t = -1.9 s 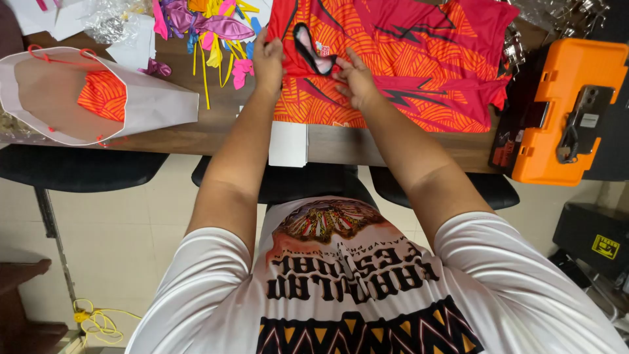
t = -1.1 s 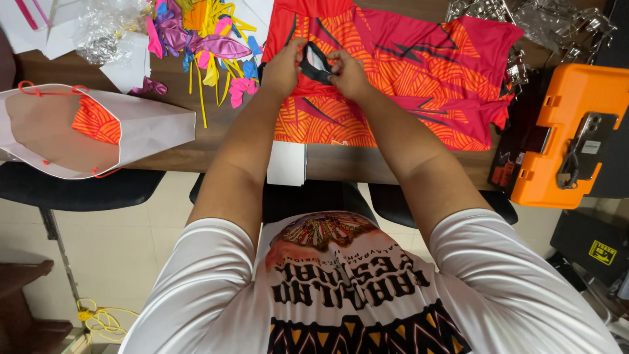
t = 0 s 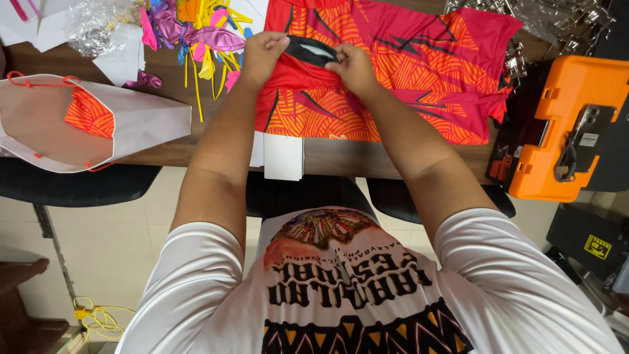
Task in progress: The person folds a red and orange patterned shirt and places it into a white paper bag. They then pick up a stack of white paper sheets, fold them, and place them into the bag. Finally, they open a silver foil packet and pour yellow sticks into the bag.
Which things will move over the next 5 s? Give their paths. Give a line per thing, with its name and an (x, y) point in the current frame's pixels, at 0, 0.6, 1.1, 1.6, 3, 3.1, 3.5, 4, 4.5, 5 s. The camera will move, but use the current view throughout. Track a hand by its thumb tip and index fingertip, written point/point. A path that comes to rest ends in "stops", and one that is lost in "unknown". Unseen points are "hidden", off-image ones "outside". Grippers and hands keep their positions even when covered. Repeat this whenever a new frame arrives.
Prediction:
red and orange patterned shirt: (385, 71) (380, 68) (386, 68) (390, 64) (381, 67) (378, 67) (379, 73) (368, 81) (361, 80) (351, 81)
left hand: (287, 40)/(286, 35) (274, 108)/(274, 105) (285, 114)/(284, 84) (289, 100)/(286, 75) outside outside (247, 22)/(242, 20) (241, 82)/(240, 80) (239, 92)/(237, 79) (277, 78)/(271, 49)
right hand: (326, 66)/(329, 55) (339, 116)/(340, 98) (338, 130)/(329, 99) (375, 115)/(380, 85) (501, 21)/(499, 21) (506, 21)/(505, 25) (536, 52)/(533, 50) (487, 92)/(498, 90) (469, 90)/(483, 82) (478, 62)/(472, 59)

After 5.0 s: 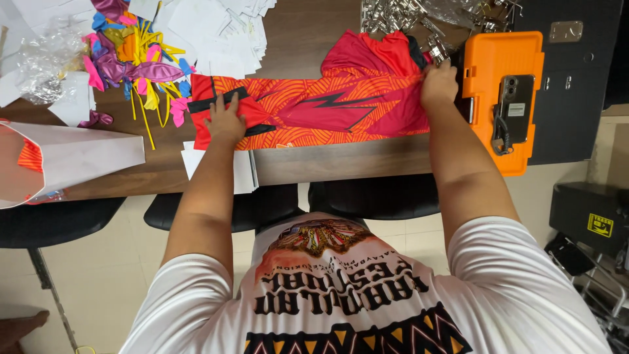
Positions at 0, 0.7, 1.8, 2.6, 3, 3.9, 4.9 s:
red and orange patterned shirt: (314, 111) (320, 116) (310, 117) (331, 104) (326, 106) stops
left hand: (244, 118)/(235, 93) (349, 158)/(355, 142) (233, 145)/(220, 129) (239, 130)/(232, 130) (223, 109)/(217, 110) (231, 129)/(220, 115) (220, 129)/(212, 124)
right hand: (431, 77)/(425, 75) (413, 129)/(432, 116) (301, 154)/(297, 136) (268, 115)/(278, 109) (275, 105)/(274, 98) (278, 127)/(279, 115) (285, 133)/(287, 116)

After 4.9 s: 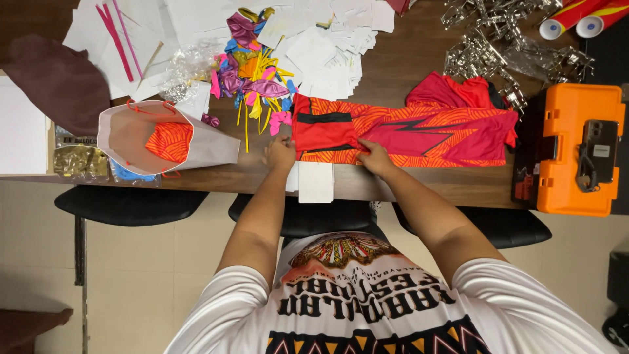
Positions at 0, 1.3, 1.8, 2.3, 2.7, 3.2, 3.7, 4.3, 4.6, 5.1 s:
red and orange patterned shirt: (401, 133) (397, 132) (411, 133) (402, 132) (394, 131) (383, 129) (386, 128) (389, 131) (384, 137) (376, 142)
left hand: (293, 142)/(286, 137) (308, 132)/(298, 128) (366, 145)/(361, 129) (335, 174)/(338, 161) (326, 146)/(313, 127) (328, 149)/(314, 119) (329, 147)/(317, 122) (321, 137)/(313, 122) (314, 142)/(310, 123) (355, 161)/(351, 132)
right hand: (358, 155)/(360, 138) (360, 155)/(357, 147) (375, 111)/(363, 111) (353, 146)/(365, 135) (383, 147)/(389, 138) (448, 140)/(440, 150) (453, 139)/(461, 140) (443, 163)/(455, 169) (358, 166)/(363, 150) (357, 139)/(350, 140)

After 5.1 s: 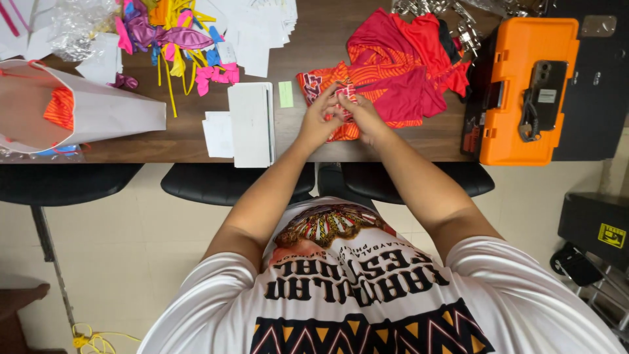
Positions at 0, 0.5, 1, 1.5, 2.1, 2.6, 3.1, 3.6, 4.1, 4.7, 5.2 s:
red and orange patterned shirt: (362, 98) (358, 93) (347, 91) (343, 95) (344, 95) (347, 99) (352, 99) (355, 99) (347, 108) (348, 124) (305, 122)
left hand: (340, 121)/(334, 89) (318, 86)/(306, 68) (346, 90)/(325, 64) (313, 90)/(290, 70) (309, 101)/(305, 101) (359, 105)/(355, 97) (332, 117)/(317, 114) (339, 109)/(331, 106) (341, 112)/(340, 99) (321, 141)/(335, 119) (278, 134)/(279, 112)
right hand: (341, 96)/(334, 98) (328, 92)/(320, 87) (355, 101)/(373, 82) (353, 109)/(361, 92) (310, 99)/(322, 68) (380, 76)/(350, 73) (376, 106)/(388, 100) (374, 104)/(381, 101) (374, 109)/(390, 94) (387, 95)/(347, 97) (364, 96)/(314, 102)

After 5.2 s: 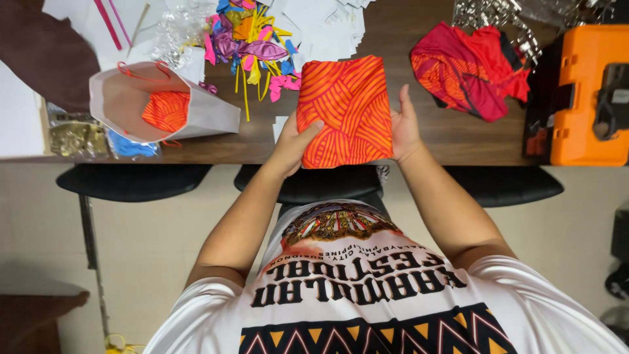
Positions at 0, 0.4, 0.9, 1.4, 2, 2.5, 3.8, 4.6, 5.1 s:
red and orange patterned shirt: (345, 112) (342, 124) (347, 142) (253, 109) (217, 87) (202, 77) (196, 82) (237, 99) (239, 96)
left hand: (320, 123)/(319, 104) (316, 122)/(316, 106) (312, 138)/(325, 124) (225, 121)/(245, 97) (182, 81)/(205, 83) (166, 73)/(177, 76) (203, 115)/(188, 49) (222, 95)/(232, 82) (232, 84)/(233, 77)
right hand: (403, 86)/(354, 93) (366, 134)/(356, 116) (379, 132)/(354, 118) (360, 79)/(288, 80) (250, 77)/(249, 47) (231, 90)/(236, 46) (247, 93)/(245, 73) (267, 102)/(268, 92) (261, 96)/(263, 85)

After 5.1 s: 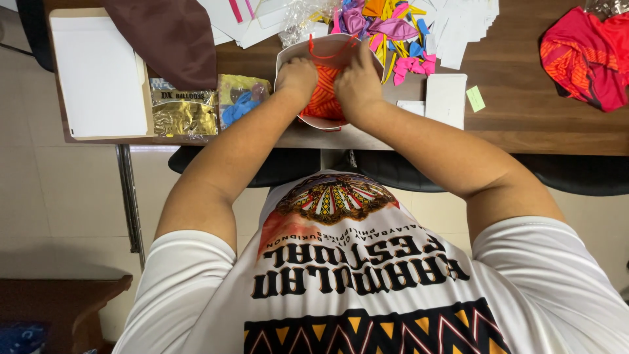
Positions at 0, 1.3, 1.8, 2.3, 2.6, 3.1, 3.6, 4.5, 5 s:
red and orange patterned shirt: (322, 90) (332, 97) (302, 127) stops
small light green sticky note: (476, 98) (476, 98) (476, 98) (476, 98) (476, 98) (476, 98) (435, 119) (413, 112) (366, 132)
left hand: (307, 76)/(307, 67) (325, 97)/(325, 70) (336, 140)/(338, 131) (356, 151)/(361, 142) (333, 167)/(337, 160) (403, 177)/(409, 172) (437, 169)/(443, 163) (416, 120)/(416, 117) (361, 121)/(372, 120)
right hand: (349, 91)/(349, 79) (338, 106)/(336, 79) (424, 116)/(427, 104) (392, 140)/(391, 130) (382, 154)/(382, 142) (457, 170)/(459, 160) (435, 133)/(444, 121) (414, 130)/(422, 127) (427, 79)/(439, 73)

